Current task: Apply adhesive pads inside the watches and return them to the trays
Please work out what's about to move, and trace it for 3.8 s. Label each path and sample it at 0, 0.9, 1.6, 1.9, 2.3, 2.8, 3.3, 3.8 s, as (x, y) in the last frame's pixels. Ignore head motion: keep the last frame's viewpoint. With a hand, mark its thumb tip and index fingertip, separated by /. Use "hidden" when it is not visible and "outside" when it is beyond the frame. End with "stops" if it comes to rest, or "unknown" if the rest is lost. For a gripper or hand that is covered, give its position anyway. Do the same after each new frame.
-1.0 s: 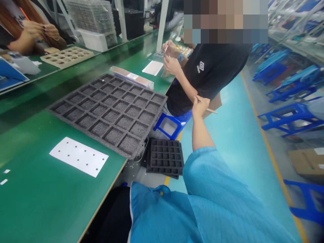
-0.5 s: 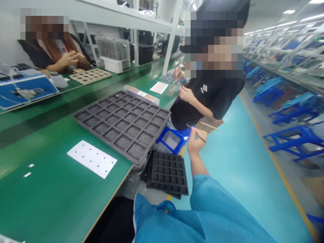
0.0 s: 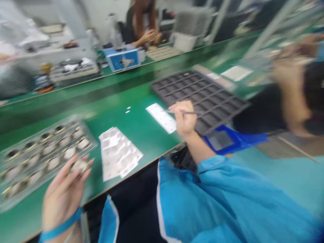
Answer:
metal tweezers: (182, 112) (136, 128) (134, 126) stops
gold watch case with white inside: (79, 167) (30, 157) (70, 126) stops
gold watch case with dark face: (59, 129) (59, 129) (59, 132) (59, 134) (77, 131) (94, 135) stops
left hand: (84, 167)/(78, 155) (42, 151)/(44, 145) (59, 132)/(53, 129) (67, 132)/(56, 130) (73, 133)/(76, 125) (98, 140)/(94, 129) (99, 139)/(95, 133) (96, 140)/(95, 131)
right hand: (175, 110)/(169, 113) (127, 119)/(129, 120) (110, 132)/(110, 130) (118, 139)/(112, 140) (113, 138)/(112, 140) (114, 136)/(113, 139) (113, 137)/(112, 140) (113, 139)/(112, 142)

